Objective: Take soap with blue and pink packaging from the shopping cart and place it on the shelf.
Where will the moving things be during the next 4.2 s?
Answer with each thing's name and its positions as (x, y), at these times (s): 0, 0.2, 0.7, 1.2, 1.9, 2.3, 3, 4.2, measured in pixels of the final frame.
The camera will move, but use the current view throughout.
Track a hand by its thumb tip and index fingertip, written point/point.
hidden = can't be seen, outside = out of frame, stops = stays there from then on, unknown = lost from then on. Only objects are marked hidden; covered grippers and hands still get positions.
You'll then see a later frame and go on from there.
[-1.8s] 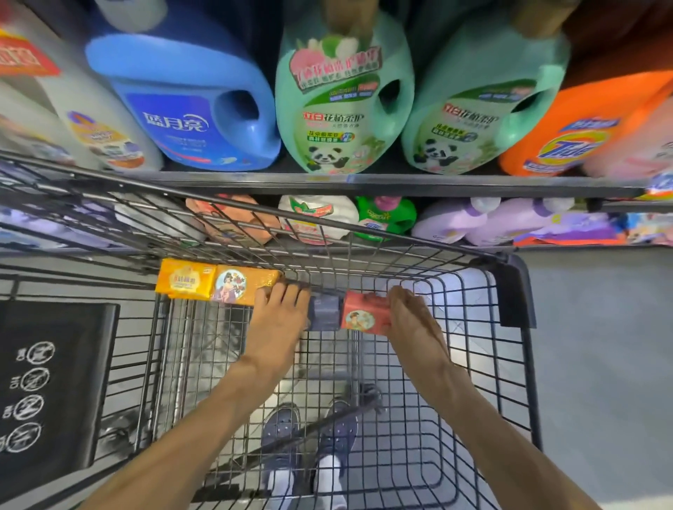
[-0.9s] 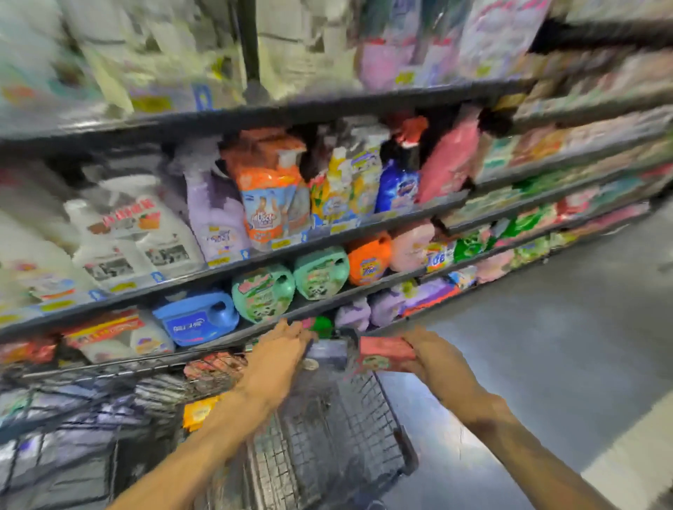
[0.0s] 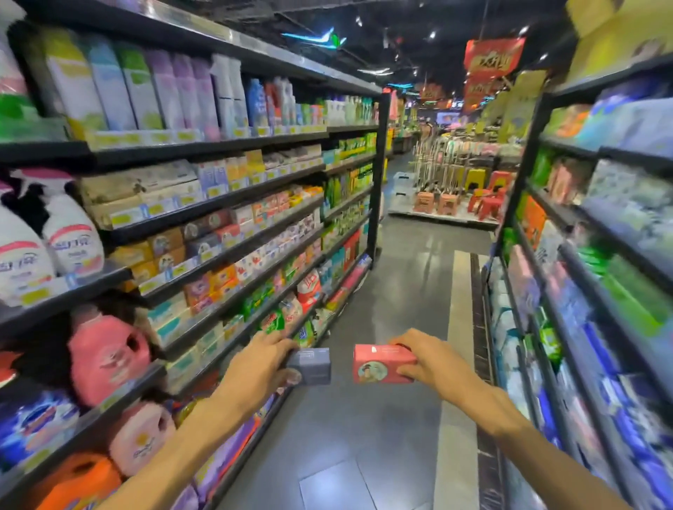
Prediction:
blue soap box: (308, 366) (337, 320) (333, 247) (273, 226) (214, 227) (208, 229) (209, 227) (212, 223)
pink soap box: (383, 364) (405, 323) (383, 243) (314, 217) (239, 215) (230, 219) stops
left hand: (299, 373)/(300, 346) (330, 322)/(330, 301) (324, 247)/(328, 234) (268, 231)/(265, 218) (207, 233)/(201, 219) (198, 243)/(192, 229) (197, 248)/(193, 224) (213, 238)/(200, 224)
right hand: (399, 371)/(390, 346) (420, 330)/(412, 311) (391, 249)/(387, 236) (320, 219)/(313, 210) (246, 216)/(237, 205) (237, 217)/(229, 209) (234, 211)/(228, 209) (238, 223)/(229, 212)

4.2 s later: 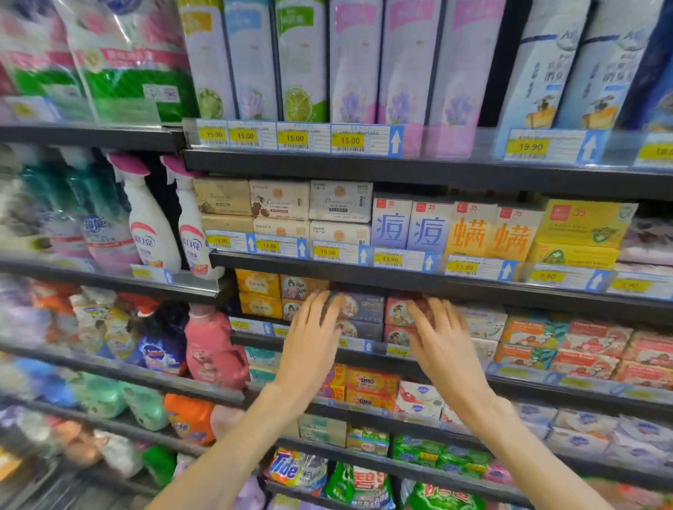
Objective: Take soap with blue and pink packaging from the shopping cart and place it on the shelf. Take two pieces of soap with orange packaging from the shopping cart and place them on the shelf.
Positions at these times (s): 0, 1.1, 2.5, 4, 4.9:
right hand: (418, 335)/(417, 305) outside outside outside outside/(2, 468)

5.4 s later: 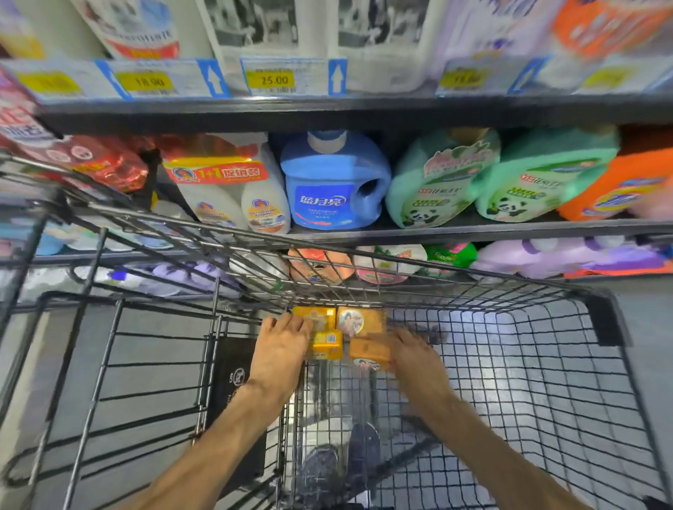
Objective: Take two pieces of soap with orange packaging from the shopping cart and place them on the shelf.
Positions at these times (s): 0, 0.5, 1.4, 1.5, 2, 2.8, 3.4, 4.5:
yellow-orange soap box: (321, 345) (524, 412) hidden hidden hidden hidden hidden hidden
orange soap box with lady portrait: (372, 352) outside hidden hidden hidden hidden hidden outside
left hand: (302, 355)/(310, 319) (449, 430)/(504, 392) unknown
right hand: (397, 371)/(376, 334) outside unknown

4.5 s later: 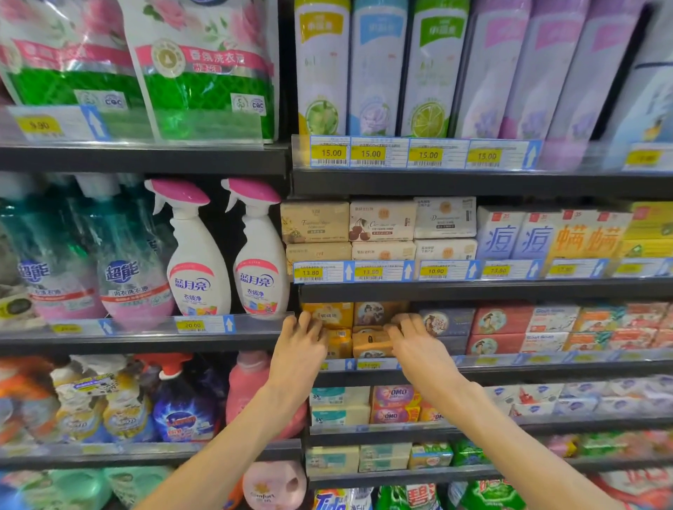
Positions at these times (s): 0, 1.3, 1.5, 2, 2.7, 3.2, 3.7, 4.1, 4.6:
left hand: (299, 366)/(308, 344) (277, 440)/(273, 428) outside unknown
right hand: (410, 356)/(392, 329) (309, 429)/(298, 410) outside/(233, 504) outside unknown

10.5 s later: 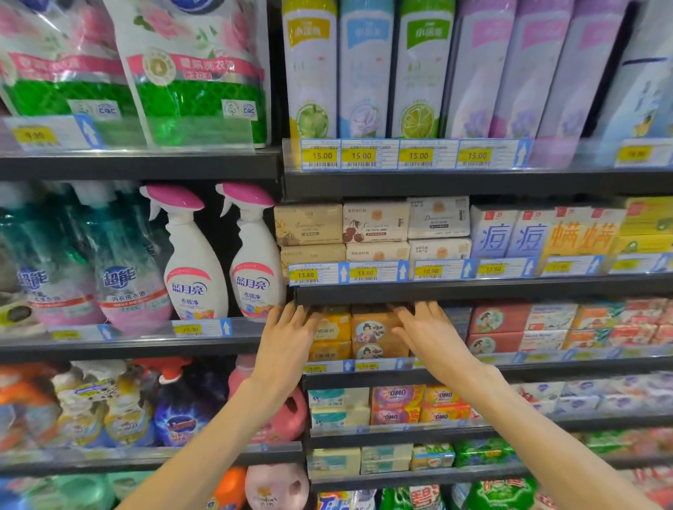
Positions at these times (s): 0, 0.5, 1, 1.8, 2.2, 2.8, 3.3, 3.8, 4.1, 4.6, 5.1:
left hand: (304, 338)/(314, 314) (306, 332)/(314, 310) (311, 343)/(325, 313) (340, 376)/(334, 344) (335, 390)/(334, 351) (336, 384)/(333, 351) (341, 383)/(335, 348) (348, 379)/(351, 351) (371, 390)/(370, 353) (374, 385)/(368, 350) (350, 376)/(347, 347)
right hand: (401, 341)/(403, 315) (403, 336)/(403, 317) (390, 340)/(388, 310) (379, 370)/(377, 334) (381, 387)/(381, 350) (380, 383)/(380, 350) (380, 385)/(381, 353) (379, 376)/(378, 344) (386, 384)/(388, 352) (384, 385)/(388, 346) (384, 364)/(379, 339)

